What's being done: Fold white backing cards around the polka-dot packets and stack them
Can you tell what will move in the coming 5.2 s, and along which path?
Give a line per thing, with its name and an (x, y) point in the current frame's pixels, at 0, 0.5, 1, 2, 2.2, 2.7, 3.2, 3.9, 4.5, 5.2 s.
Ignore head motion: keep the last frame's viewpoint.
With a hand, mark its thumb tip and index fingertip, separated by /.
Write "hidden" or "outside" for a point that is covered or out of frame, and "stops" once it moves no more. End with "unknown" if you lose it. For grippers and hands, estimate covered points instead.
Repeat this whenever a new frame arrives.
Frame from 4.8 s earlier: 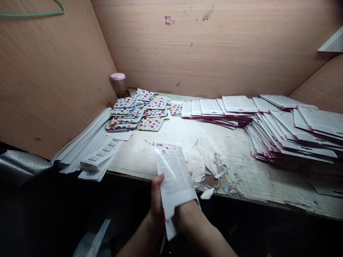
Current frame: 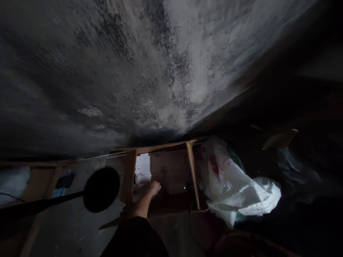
left hand: (162, 188)/(161, 184) (163, 163)/(155, 148) unknown

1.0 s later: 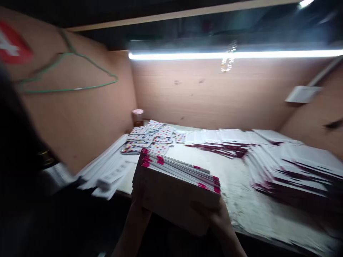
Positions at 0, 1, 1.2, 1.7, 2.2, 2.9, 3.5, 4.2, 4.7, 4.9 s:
stack of white cards with pink edges: (177, 191) (192, 173) (192, 174) (191, 176) (192, 179) (192, 201) (195, 211) (194, 192) (193, 197) (193, 199)
left hand: (149, 187)/(148, 177) (178, 177)/(165, 160) (177, 175)/(165, 160) (178, 176)/(164, 159) (172, 173)/(163, 161) (180, 194)/(177, 192) (182, 202)/(179, 198) (185, 188)/(181, 184) (183, 194)/(180, 190) (183, 196)/(181, 192)
right hand: (193, 204)/(197, 188) (215, 186)/(226, 179) (214, 184)/(226, 177) (215, 181)/(224, 179) (214, 184)/(215, 182) (216, 197)/(210, 195) unknown

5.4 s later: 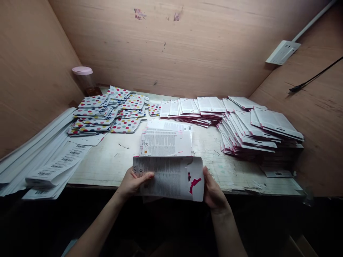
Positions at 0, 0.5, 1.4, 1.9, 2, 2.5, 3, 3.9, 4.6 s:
right hand: (203, 167)/(190, 170) (191, 183)/(187, 179) (205, 185)/(204, 184) (198, 175)/(195, 176) (199, 175)/(193, 173) (198, 174)/(192, 174) (194, 174)/(196, 172) (204, 181)/(202, 177) (195, 173)/(194, 174)

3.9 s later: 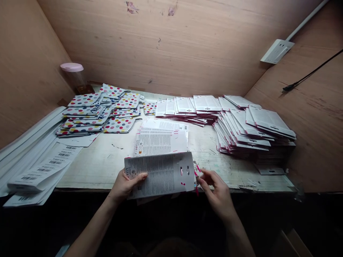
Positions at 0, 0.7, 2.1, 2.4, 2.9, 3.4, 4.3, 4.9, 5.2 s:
stack of white cards with pink edges: (160, 175) (161, 176) (164, 182) (163, 181) (162, 177) (160, 178) (130, 164) (111, 152) (36, 153)
left hand: (146, 174)/(145, 168) (146, 176)/(145, 172) (148, 182)/(148, 173) (146, 178)/(146, 173) (143, 176)/(144, 168) (144, 179)/(144, 171) (108, 170)/(103, 164) (90, 155)/(96, 141) (5, 143)/(15, 122)
right hand: (200, 181)/(198, 177) (190, 173)/(189, 174) (186, 180)/(186, 177) (193, 179)/(189, 179) (194, 175)/(190, 174) (201, 208)/(190, 195) (191, 160)/(173, 167) (186, 162)/(172, 167) (183, 164)/(172, 168)

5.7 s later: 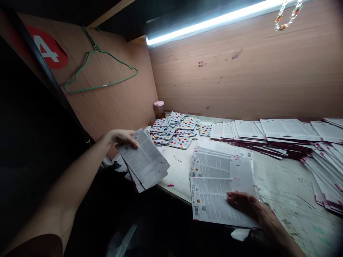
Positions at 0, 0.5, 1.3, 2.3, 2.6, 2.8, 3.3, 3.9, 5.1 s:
stack of white cards with pink edges: (222, 171) (222, 171) (218, 170) (223, 176) (226, 178) (223, 192) (201, 183) (220, 173) (218, 177)
left hand: (138, 149)/(140, 146) (143, 154)/(139, 147) (200, 169)/(188, 154) (203, 172)/(198, 160) (205, 176)/(198, 160) (206, 187)/(208, 187) (194, 175)/(194, 176) (198, 172)/(186, 151) (203, 174)/(196, 166)
right hand: (251, 195)/(232, 195) (239, 199)/(229, 195) (230, 182)/(240, 166) (241, 167)/(245, 167) (244, 162)/(251, 160) unknown

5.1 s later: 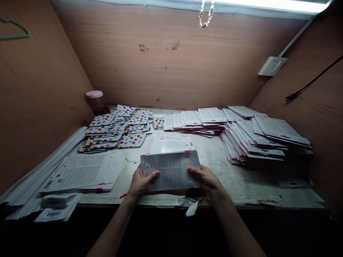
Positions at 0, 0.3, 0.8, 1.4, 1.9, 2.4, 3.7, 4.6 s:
right hand: (188, 168)/(187, 167) (190, 170)/(185, 168) (191, 170)/(185, 169) (189, 167)/(190, 172) (188, 180)/(191, 188) (189, 167)/(192, 160) unknown

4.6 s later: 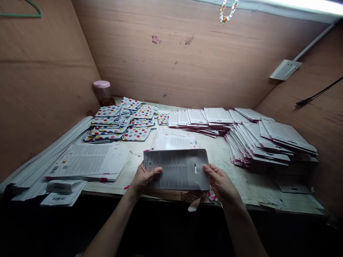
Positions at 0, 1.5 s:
right hand: (204, 165)/(201, 168) (208, 176)/(200, 173)

